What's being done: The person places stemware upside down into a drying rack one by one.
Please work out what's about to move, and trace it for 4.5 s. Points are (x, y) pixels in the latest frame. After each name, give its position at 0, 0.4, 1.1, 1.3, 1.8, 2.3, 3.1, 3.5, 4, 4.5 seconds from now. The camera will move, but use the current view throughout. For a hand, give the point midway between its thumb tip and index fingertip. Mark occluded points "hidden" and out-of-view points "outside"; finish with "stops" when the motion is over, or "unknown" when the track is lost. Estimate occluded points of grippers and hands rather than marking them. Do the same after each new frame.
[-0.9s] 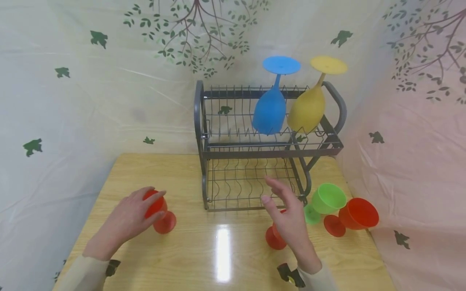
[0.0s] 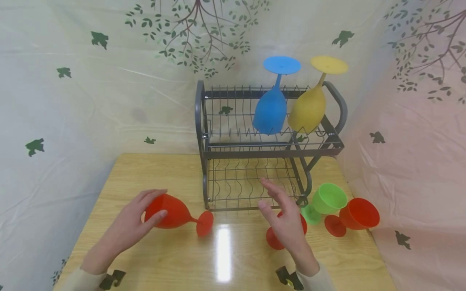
red plastic wine glass: (175, 213) (187, 212) (201, 200) (207, 199) (217, 188) (227, 182) (238, 185) (240, 186) (241, 186) (250, 181)
left hand: (168, 202) (168, 199) (175, 192) (180, 190) (189, 182) (198, 177) (210, 180) (210, 180) (209, 179) (200, 172)
right hand: (261, 192) (259, 194) (262, 193) (264, 192) (267, 191) (262, 190) (248, 187) (244, 187) (245, 186) (253, 183)

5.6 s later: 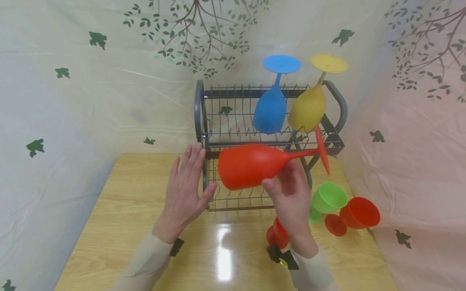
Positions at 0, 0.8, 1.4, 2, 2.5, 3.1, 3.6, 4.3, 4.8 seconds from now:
red plastic wine glass: (266, 163) (275, 133) (279, 102) (267, 89) (256, 86) (242, 92) (237, 96) (232, 99) (231, 101)
right hand: (270, 164) (277, 133) (280, 103) (269, 90) (259, 87) (245, 91) (239, 94) (234, 98) (232, 99)

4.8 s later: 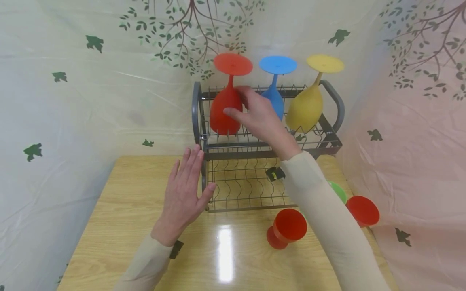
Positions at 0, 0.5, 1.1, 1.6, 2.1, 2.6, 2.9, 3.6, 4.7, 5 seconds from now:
right hand: (230, 100) (228, 101) (233, 98) (253, 103) (283, 118) (297, 144) (299, 160) (300, 193) (292, 221) (290, 223)

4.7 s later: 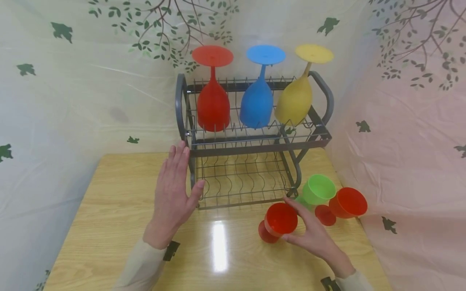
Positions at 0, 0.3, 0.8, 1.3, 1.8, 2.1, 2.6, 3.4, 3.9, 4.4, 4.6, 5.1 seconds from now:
red plastic wine glass: (279, 222) (278, 222) (278, 221) (273, 219) (274, 220) (273, 219) (266, 216) (247, 206) (246, 204) stops
left hand: (195, 165) (195, 165) (194, 170) (190, 174) (190, 178) (190, 182) (202, 193) (211, 197) (219, 203) (223, 207) stops
right hand: (283, 216) (280, 218) (280, 217) (276, 215) (276, 217) (274, 219) (266, 215) (248, 207) (242, 206) (236, 207) (234, 207) (231, 208)

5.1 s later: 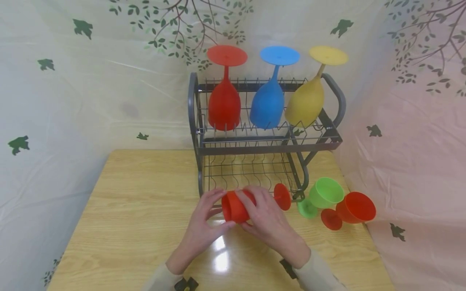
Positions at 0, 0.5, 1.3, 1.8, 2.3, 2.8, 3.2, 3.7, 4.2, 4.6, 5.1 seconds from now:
red plastic wine glass: (252, 204) (250, 203) (240, 189) (236, 185) (243, 185) (248, 187) (254, 187) (273, 179) (284, 174) (287, 172) (289, 171)
left hand: (233, 207) (231, 206) (216, 195) (212, 191) (218, 189) (223, 189) (220, 190) (214, 196) stops
right hand: (238, 206) (238, 206) (269, 191) (271, 190) (259, 188) (252, 188) (258, 188) (274, 181) (284, 175) (289, 170) (288, 169)

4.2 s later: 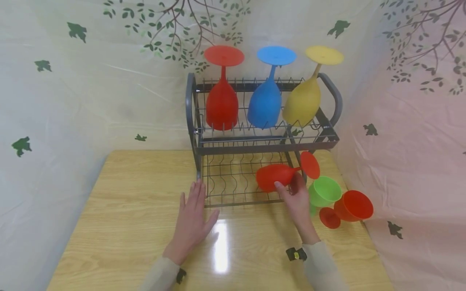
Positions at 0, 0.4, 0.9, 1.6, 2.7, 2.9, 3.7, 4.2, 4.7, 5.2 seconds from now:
right hand: (283, 176) (288, 171) (287, 169) (286, 170) (292, 175) (295, 178) (332, 184) (359, 192) (370, 198) (368, 204)

